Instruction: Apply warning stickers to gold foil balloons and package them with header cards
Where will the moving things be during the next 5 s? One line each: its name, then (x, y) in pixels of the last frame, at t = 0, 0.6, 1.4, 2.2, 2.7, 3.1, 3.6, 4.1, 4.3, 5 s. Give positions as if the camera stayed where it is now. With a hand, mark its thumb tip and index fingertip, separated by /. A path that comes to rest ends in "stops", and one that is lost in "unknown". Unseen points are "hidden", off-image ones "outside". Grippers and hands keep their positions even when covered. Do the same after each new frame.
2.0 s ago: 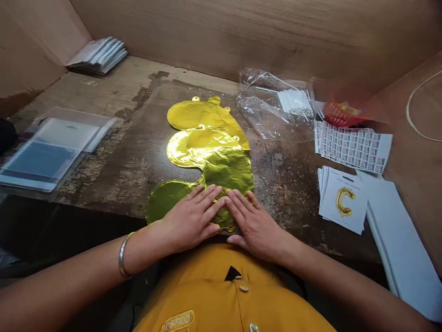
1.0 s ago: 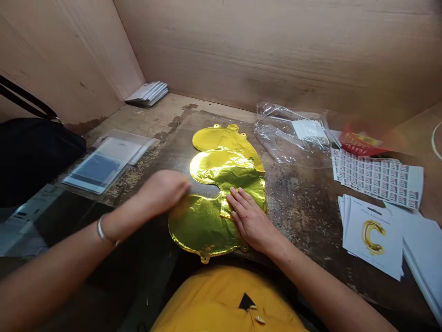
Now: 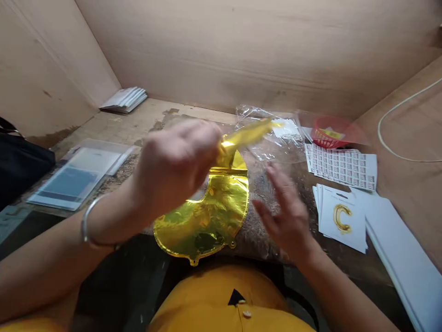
gold foil letter balloon: (231, 157) (223, 203) (220, 186) (219, 186) (222, 186) (220, 188) (227, 186) (223, 218) (223, 216) (223, 202)
left hand: (215, 153)/(217, 158) (224, 249)/(223, 253) (206, 201)/(196, 175) (218, 202)/(219, 183) (214, 175)/(213, 160) (216, 197)/(217, 178) (225, 203)/(225, 190) (206, 223)/(210, 224) (204, 222)/(207, 224) (204, 211)/(200, 212)
right hand: (253, 202)/(261, 171) (248, 233)/(238, 215) (236, 191)/(237, 198) (232, 188)/(232, 181) (215, 211)/(217, 184) (221, 212)/(222, 182) (239, 208)/(231, 198) (241, 250)/(232, 222) (234, 241)/(230, 223) (236, 213)/(236, 219)

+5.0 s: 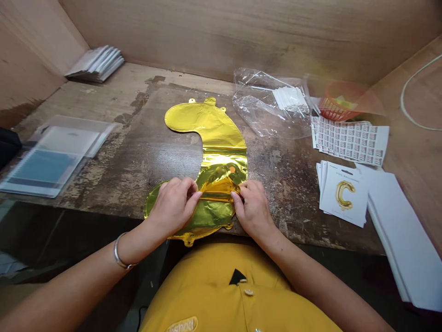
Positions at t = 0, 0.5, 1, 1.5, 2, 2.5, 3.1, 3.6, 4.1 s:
gold foil letter balloon: (220, 183) (219, 183) (217, 182) (216, 193) (221, 195) (223, 195) (222, 184) (221, 186) (262, 188)
left hand: (199, 192)/(194, 193) (199, 187)/(205, 182) (204, 200)/(215, 190) (234, 227)/(229, 220) (209, 226)/(220, 199) (209, 202)/(215, 200) (207, 188)/(206, 180) (209, 198)/(214, 190) (228, 168)/(249, 164)
right hand: (234, 193)/(234, 199) (231, 190)/(235, 196) (222, 199)/(216, 190) (226, 201)/(218, 197) (242, 206)/(228, 198) (236, 207)/(229, 201) (233, 188)/(241, 197) (229, 201)/(225, 183) (295, 197)/(280, 194)

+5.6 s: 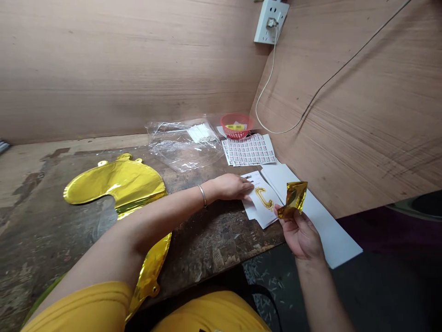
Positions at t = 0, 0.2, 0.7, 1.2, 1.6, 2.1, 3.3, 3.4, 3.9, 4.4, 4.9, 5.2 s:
gold foil letter balloon: (294, 199) (294, 201) (281, 201) (133, 248) hidden hidden hidden hidden hidden hidden hidden hidden
white header card with gold C: (263, 197) (263, 196) (181, 213) (119, 246) (143, 247) (141, 248) (97, 260) (99, 253) (134, 237) (144, 224) (176, 214) (185, 214)
clear plastic sleeve: outside outside outside outside outside outside outside outside outside outside (46, 255) (66, 258)
left hand: (250, 199)/(250, 192) (251, 193)/(254, 193) (156, 203)/(168, 206) (84, 249)/(105, 238) (118, 268)/(134, 241) (123, 237)/(126, 229) (74, 277)/(90, 260) (70, 281)/(87, 266) outside unknown
right hand: (296, 209)/(290, 203) (297, 209)/(291, 202) (284, 210)/(280, 207) (141, 246)/(146, 252) (151, 248)/(145, 251) (156, 249)/(160, 243) (99, 261)/(111, 244) (100, 259)/(117, 241) (123, 247)/(135, 242) (136, 232)/(145, 230) (169, 218)/(177, 207) (184, 215)/(189, 208)

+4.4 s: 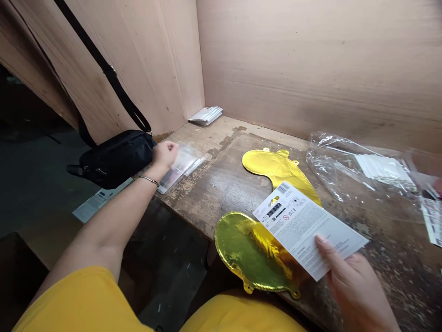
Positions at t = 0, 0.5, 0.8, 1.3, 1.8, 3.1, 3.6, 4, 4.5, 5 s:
white header card with gold C: (309, 229) (359, 253) (361, 258) (354, 260) (348, 255) (349, 259) (345, 256) (321, 269) (311, 254) (317, 244)
clear plastic sleeve: (201, 180) (239, 194) (255, 208) (259, 218) (258, 219) hidden (261, 218) (260, 217) (263, 216) (271, 203)
right hand: (316, 236)/(305, 234) (373, 259)/(360, 245) (386, 270)/(368, 256) (369, 271)/(356, 263) (364, 269)/(356, 267) (351, 266)/(345, 256) (351, 265)/(346, 254) (329, 277)/(320, 263) (318, 261)/(309, 244) (344, 282)/(322, 261)

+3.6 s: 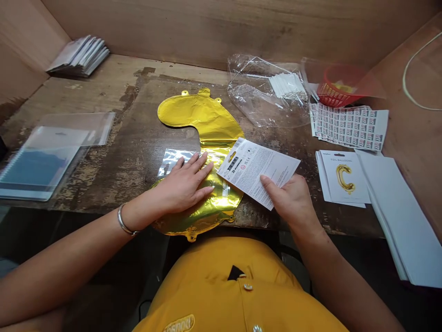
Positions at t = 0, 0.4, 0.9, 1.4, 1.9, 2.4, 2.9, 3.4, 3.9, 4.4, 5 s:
white header card with gold C: (258, 172) (245, 190) (235, 182) (225, 174) (221, 181) (215, 176) (223, 184) (235, 169) (235, 170) (229, 161) (231, 144)
clear plastic sleeve: (192, 172) (190, 171) (191, 169) (171, 151) (208, 173) (214, 176) (223, 186) (235, 172) (235, 173) (229, 166) (230, 150)
left hand: (211, 188)/(213, 164) (212, 190)/(218, 166) (211, 190)/(220, 170) (200, 161)/(198, 156) (207, 164)/(206, 160) (209, 172)/(209, 165) (220, 185)/(220, 174) (240, 207)/(237, 192) (243, 203)/(241, 198) (233, 196)/(231, 187) (216, 211)/(219, 203)
right hand: (261, 176)/(260, 169) (248, 193)/(245, 185) (239, 185)/(235, 175) (247, 194)/(237, 185) (240, 198)/(241, 209) (235, 195)/(237, 206) (254, 191)/(251, 186) (251, 181)/(245, 187) (248, 204)/(240, 199) (254, 184)/(260, 158) (239, 165)/(243, 171)

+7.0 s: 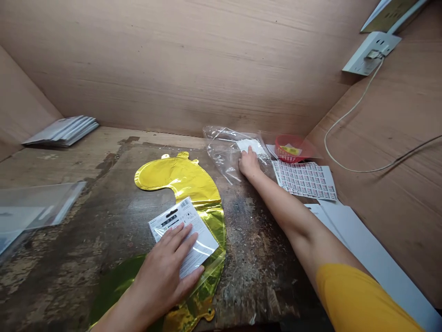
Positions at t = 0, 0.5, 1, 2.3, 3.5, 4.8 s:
left hand: (199, 265)/(198, 235) (197, 264)/(197, 234) (201, 266)/(196, 235) (197, 272)/(195, 246) (198, 248)/(193, 214) (166, 308)/(182, 279)

